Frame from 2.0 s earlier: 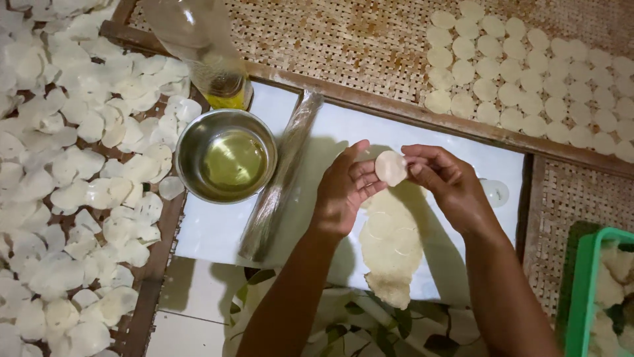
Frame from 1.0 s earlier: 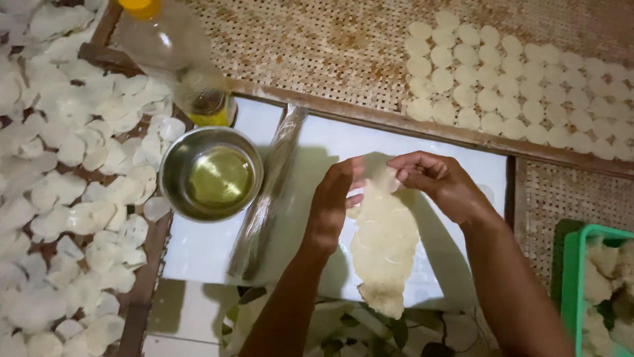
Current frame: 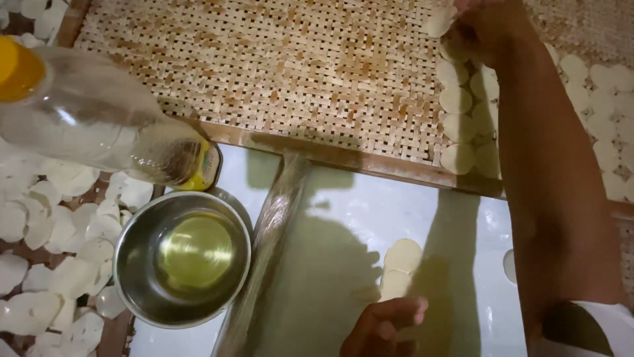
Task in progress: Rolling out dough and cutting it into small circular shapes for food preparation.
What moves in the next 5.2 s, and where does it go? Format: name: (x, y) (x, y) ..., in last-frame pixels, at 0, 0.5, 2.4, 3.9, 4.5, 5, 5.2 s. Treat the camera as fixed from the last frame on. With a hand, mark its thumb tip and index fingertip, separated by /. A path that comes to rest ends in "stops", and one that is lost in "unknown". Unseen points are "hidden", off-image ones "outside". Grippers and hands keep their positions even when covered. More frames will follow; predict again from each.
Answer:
thin round dough disc: (441, 22) (455, 28) hidden hidden hidden hidden hidden
thin round dough disc: (403, 255) (403, 255) (403, 255) (403, 255) (419, 237) stops
left hand: (384, 328)/(412, 311) (382, 331)/(408, 316) (381, 324)/(370, 306) (322, 285)/(356, 300) (367, 291)/(377, 261) (396, 264)/(402, 258) (398, 263)/(400, 260)
right hand: (460, 44)/(465, 39) (473, 29)/(471, 15) (587, 93)/(576, 92) (433, 303)/(415, 293) (436, 263)/(428, 250) (432, 266)/(422, 253) (428, 268)/(423, 249)

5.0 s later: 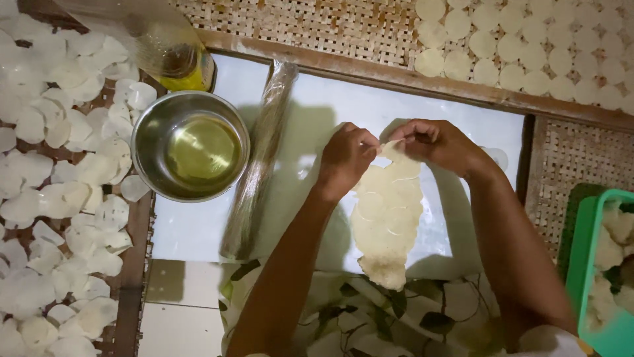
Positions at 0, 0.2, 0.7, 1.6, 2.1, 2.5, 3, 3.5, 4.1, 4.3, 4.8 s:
thin round dough disc: (392, 150) (391, 148) (387, 147) (382, 155) (383, 156) (377, 156) (380, 149) (390, 153) (393, 138) (396, 143) (399, 148)
left hand: (371, 152)/(377, 147) (373, 150)/(375, 148) (342, 164)/(347, 148) (370, 161)/(380, 139) (376, 158)/(387, 139) (369, 154)/(379, 137) (371, 150)/(382, 131) (349, 145)/(365, 128) (387, 145)/(383, 129) (393, 148)/(389, 133) (389, 154)/(387, 142)
right hand: (402, 150)/(394, 140) (398, 152)/(395, 138) (390, 153)/(384, 140) (418, 148)/(407, 145) (411, 168)/(401, 164) (408, 167)/(401, 167) (387, 162)/(398, 145) (405, 154)/(404, 143) (416, 141)/(404, 128) (416, 138)/(403, 126) (420, 148)/(413, 133)

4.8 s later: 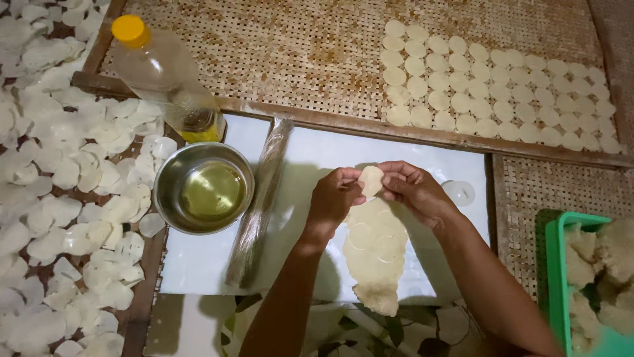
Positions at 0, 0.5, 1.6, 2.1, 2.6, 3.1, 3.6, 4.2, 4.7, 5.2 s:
thin round dough disc: (371, 180) (373, 184) (368, 95) (376, 106) (376, 107) (376, 105) (368, 107) stops
thin round dough disc: (389, 215) (389, 215) (389, 215) (389, 215) (389, 215) (389, 215) (389, 215) (389, 215) (384, 188) (389, 193)
left hand: (363, 186)/(361, 177) (363, 188)/(361, 178) (349, 180)/(351, 162) (351, 180)/(351, 162) (353, 181)/(352, 163) (343, 184)/(348, 163) (348, 178)/(347, 183) (351, 184)/(352, 180) (353, 188)/(354, 182) (368, 205)/(369, 185)
right hand: (389, 181)/(382, 170) (390, 186)/(384, 175) (383, 93)/(381, 85) (388, 105)/(385, 95) (393, 101)/(386, 98) (396, 99)/(394, 98) (425, 178)/(418, 173) (386, 190)/(382, 185) (391, 195)/(383, 192) (396, 199)/(390, 193)

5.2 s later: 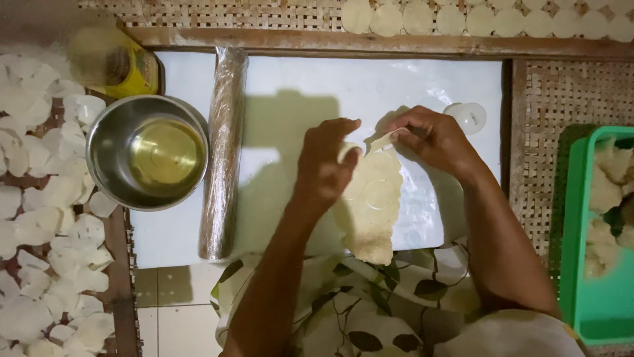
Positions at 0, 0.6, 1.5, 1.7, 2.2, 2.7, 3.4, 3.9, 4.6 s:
thin round dough disc: (383, 142) (387, 146) (412, 127) (409, 125) (377, 125) (381, 138) (391, 130) outside outside
left hand: (360, 151)/(361, 126) (376, 148)/(369, 154) (369, 145)/(375, 110) (371, 134)/(381, 125) (366, 126)/(366, 96) (352, 112)/(367, 96) (367, 139)/(364, 108) (353, 126)/(354, 98) (353, 129)/(357, 101)
right hand: (397, 137)/(389, 130) (403, 141)/(395, 138) (421, 134)/(412, 116) (417, 134)/(411, 108) (397, 144)/(380, 133) (400, 132)/(397, 119) (410, 121)/(408, 104) outside outside

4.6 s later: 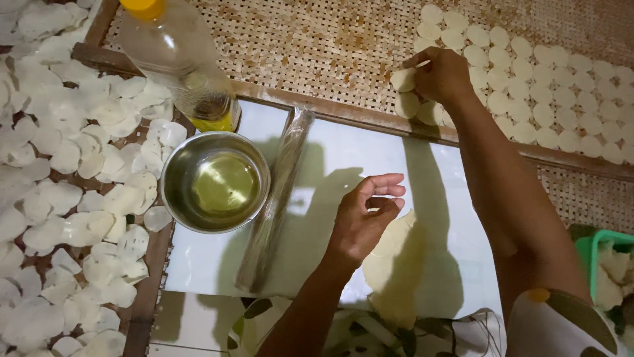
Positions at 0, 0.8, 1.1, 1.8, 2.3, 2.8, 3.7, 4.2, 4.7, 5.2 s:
thin dough scrap strip: hidden hidden hidden (403, 217) (408, 215) (422, 232) (440, 265) (427, 267) (436, 270) hidden
left hand: (398, 207)/(400, 184) (392, 206)/(392, 180) (380, 201)/(379, 186) (366, 184)/(369, 179) (371, 191)/(374, 182) (374, 198)/(377, 188) (382, 209)/(384, 194) (381, 207)/(382, 193) (374, 207)/(383, 194) (363, 209)/(381, 194)
right hand: (419, 79)/(409, 70) (424, 80)/(422, 76) (438, 82)/(450, 82) (409, 219)/(405, 215) (424, 213)/(419, 208) (430, 238)/(421, 220) (457, 271)/(452, 260) (429, 271)/(433, 266) (450, 279)/(455, 269) (427, 228)/(412, 219)

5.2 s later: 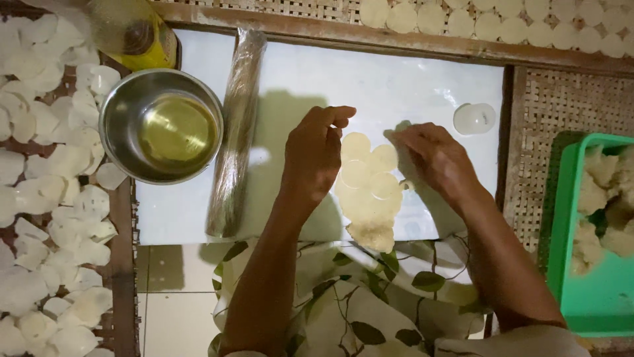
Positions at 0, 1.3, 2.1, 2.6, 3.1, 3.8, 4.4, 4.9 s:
thin round dough disc: (383, 158) (416, 132) (396, 132) (394, 153) (419, 82) outside outside outside
left hand: (332, 129)/(353, 109) (354, 138)/(369, 119) (380, 130)/(371, 103) (380, 143)/(387, 124) (372, 130)/(376, 108) (376, 132)/(385, 106) (380, 137)/(385, 109) (380, 138)/(385, 111)
right hand: (408, 148)/(393, 140) (426, 142)/(420, 129) (428, 158)/(422, 136) (411, 147)/(402, 133) (429, 75)/(427, 70) outside outside outside

